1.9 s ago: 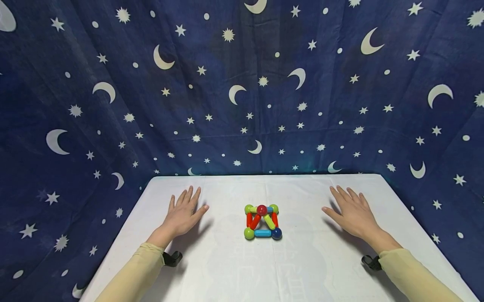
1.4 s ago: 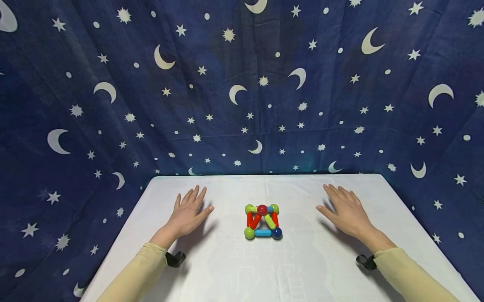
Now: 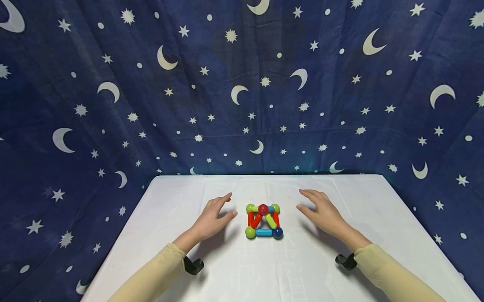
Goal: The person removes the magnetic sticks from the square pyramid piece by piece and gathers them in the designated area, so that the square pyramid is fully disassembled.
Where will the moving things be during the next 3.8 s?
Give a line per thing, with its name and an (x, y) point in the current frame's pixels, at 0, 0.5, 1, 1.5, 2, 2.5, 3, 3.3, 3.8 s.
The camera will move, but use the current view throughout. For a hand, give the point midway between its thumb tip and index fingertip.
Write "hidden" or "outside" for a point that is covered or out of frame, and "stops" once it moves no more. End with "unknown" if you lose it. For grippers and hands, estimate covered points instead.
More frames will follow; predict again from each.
red magnetic stick: (257, 221) (257, 221) (257, 221) (258, 219) (257, 218) (253, 214) (253, 213) stops
left hand: (235, 204) (245, 211) (252, 217) (258, 219) (262, 217) (260, 214) stops
right hand: (301, 199) (289, 201) (279, 204) (271, 207) (265, 209) stops

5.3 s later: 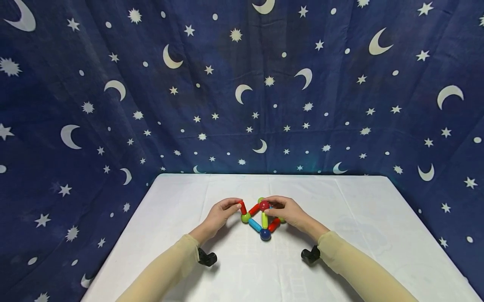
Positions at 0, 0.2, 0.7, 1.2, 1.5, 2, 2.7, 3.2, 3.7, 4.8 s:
lime green magnetic stick: hidden hidden hidden (276, 210) (274, 209) (273, 209) (273, 209) hidden hidden (272, 220)
red magnetic stick: (243, 207) (242, 207) (248, 201) (260, 195) (261, 194) (261, 193) (262, 192) (262, 192) (262, 192) (283, 197)
left hand: (244, 205) (245, 212) (249, 212) (255, 206) (256, 205) (261, 212) (261, 211) (259, 210) (243, 209) (251, 208)

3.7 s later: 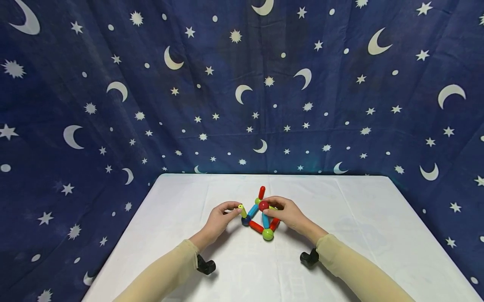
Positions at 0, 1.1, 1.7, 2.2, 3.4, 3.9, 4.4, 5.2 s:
red magnetic ball: (264, 206) (264, 206) (264, 204) (263, 206) (265, 205) (268, 205) (275, 206) (296, 219)
lime green magnetic stick: hidden (272, 220) (271, 219) (270, 221) (270, 220) (271, 220) (275, 220) (283, 225)
red magnetic stick: (262, 192) (283, 197) (283, 198) stops
left hand: (243, 209) (251, 207) (261, 212) (262, 212) (257, 209) (241, 213) (251, 212) (291, 224)
right hand: (264, 208) (266, 208) (266, 205) (266, 207) (267, 206) (269, 207) (275, 208) (297, 222)

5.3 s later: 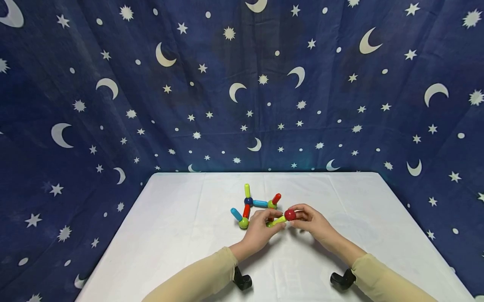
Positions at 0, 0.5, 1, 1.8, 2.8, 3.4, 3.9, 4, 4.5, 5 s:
red magnetic ball: (290, 215) (287, 212) (285, 209) (285, 209) (298, 182) stops
left hand: (287, 220) (286, 217) (284, 215) (283, 215) (281, 219) (280, 220) (280, 220) (280, 219) (270, 220) (266, 228)
right hand: (292, 217) (289, 213) (287, 210) (287, 211) (301, 183) (301, 183) (301, 183) (301, 183) (307, 181) (299, 199)

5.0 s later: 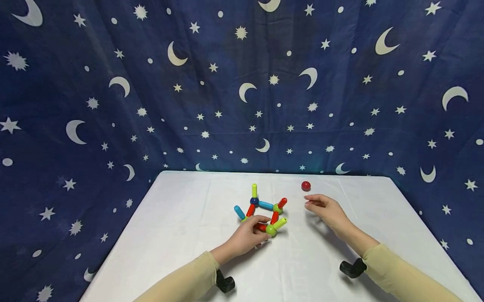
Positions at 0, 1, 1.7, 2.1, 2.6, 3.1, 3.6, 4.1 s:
lime green magnetic stick: (280, 224) (288, 220) (287, 218) (287, 218) (286, 217) (286, 217) (302, 207) (313, 205)
right hand: (307, 202) (289, 221) (291, 219) (291, 218) (289, 217) (290, 216) (305, 205) (315, 203)

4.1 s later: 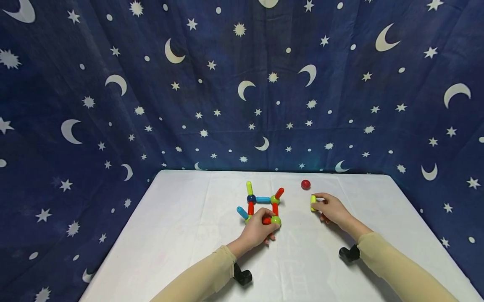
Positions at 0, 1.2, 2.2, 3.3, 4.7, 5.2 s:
magnetic stick-and-ball pyramid frame: (263, 210) (263, 210) (263, 210) (259, 214) (249, 209) (250, 209)
red magnetic stick: (280, 193) (280, 193) (280, 193) (281, 205) (266, 215) (273, 210)
left hand: (279, 222) (279, 223) (279, 222) (268, 232) (267, 220) (268, 220)
right hand: (315, 201) (311, 200) (313, 200) (284, 205) (267, 216) (278, 209)

